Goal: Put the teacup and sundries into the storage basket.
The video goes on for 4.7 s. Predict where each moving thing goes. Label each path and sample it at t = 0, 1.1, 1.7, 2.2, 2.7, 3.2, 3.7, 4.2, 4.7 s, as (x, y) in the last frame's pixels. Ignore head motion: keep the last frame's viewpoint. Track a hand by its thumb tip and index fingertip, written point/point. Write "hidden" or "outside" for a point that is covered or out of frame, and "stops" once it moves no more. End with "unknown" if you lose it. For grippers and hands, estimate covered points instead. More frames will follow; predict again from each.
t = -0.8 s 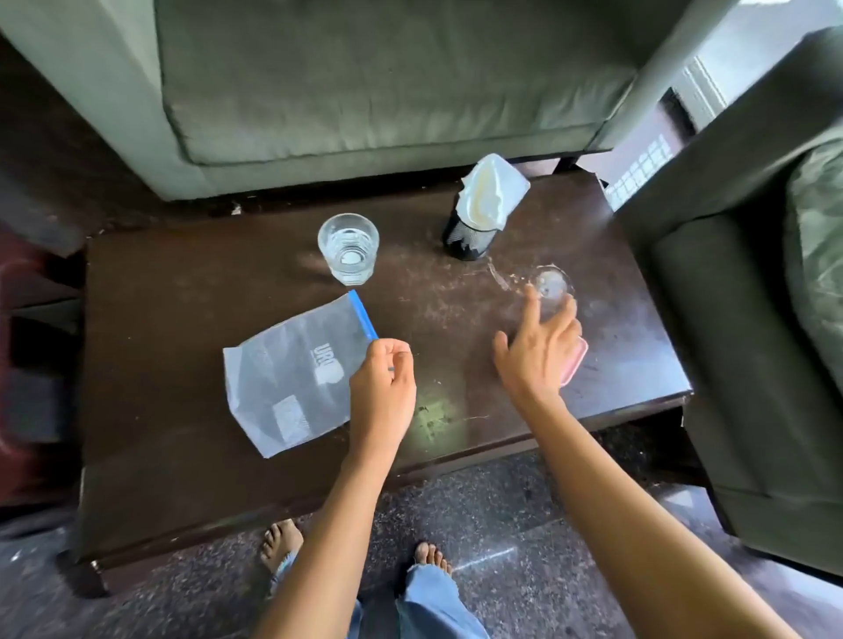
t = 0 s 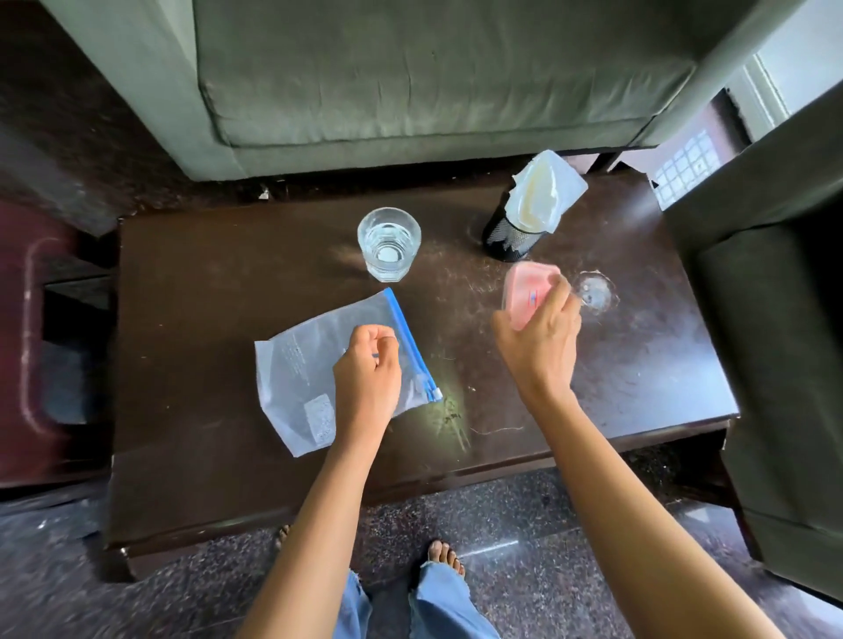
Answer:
small pink lidded box: (531, 292) outside outside outside stops
clear zip bag with blue seal: (329, 369) (329, 369) (329, 369) (329, 369) (329, 369) (329, 369) (365, 361) (382, 348) (382, 356)
left hand: (384, 333)/(393, 334) outside outside outside (154, 314)/(170, 306) (282, 373)/(268, 371) (304, 378)/(274, 373) (365, 350)/(342, 329) (360, 355)/(346, 323)
right hand: (508, 314)/(555, 281) outside outside outside (202, 236)/(183, 205) (367, 372)/(363, 332) (329, 390)/(333, 351) (367, 347)/(345, 341) (379, 341)/(368, 340)

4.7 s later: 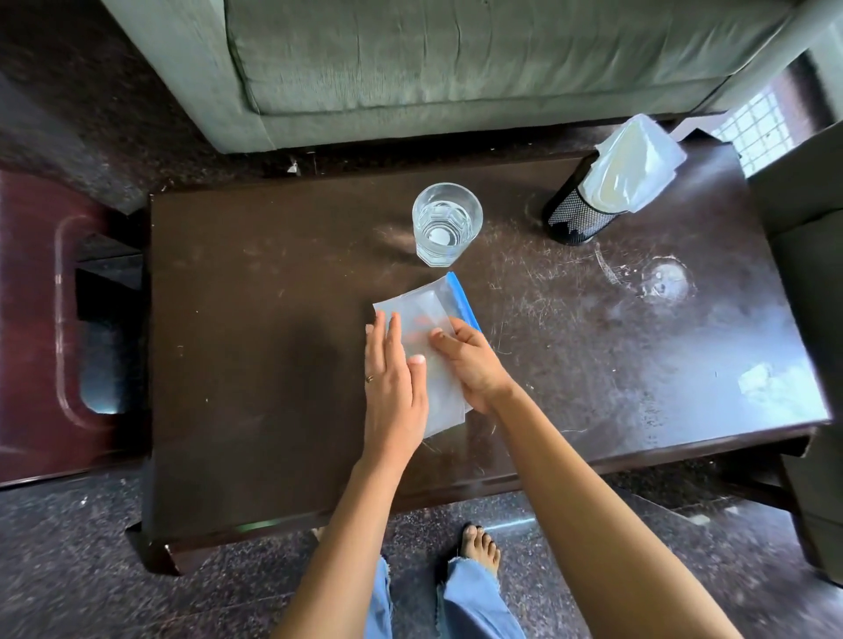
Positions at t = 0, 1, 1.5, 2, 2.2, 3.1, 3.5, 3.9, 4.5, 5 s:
clear zip bag with blue seal: (432, 349) (452, 346) (457, 343) (461, 344) (461, 349) (458, 348) (376, 335) (206, 277) (7, 205) outside
left hand: (413, 351)/(395, 314) (474, 366)/(445, 317) (486, 358)/(458, 310) (489, 359)/(466, 311) (487, 360)/(468, 316) (467, 342)/(438, 295) (359, 314)/(356, 311) (164, 261)/(168, 260) outside outside
right hand: (430, 333)/(417, 332) (469, 324)/(474, 326) (479, 313)/(487, 322) (481, 315)/(501, 306) (482, 322)/(500, 320) (474, 340)/(481, 349) (379, 313)/(390, 307) (221, 289)/(236, 274) (46, 217)/(66, 208) outside

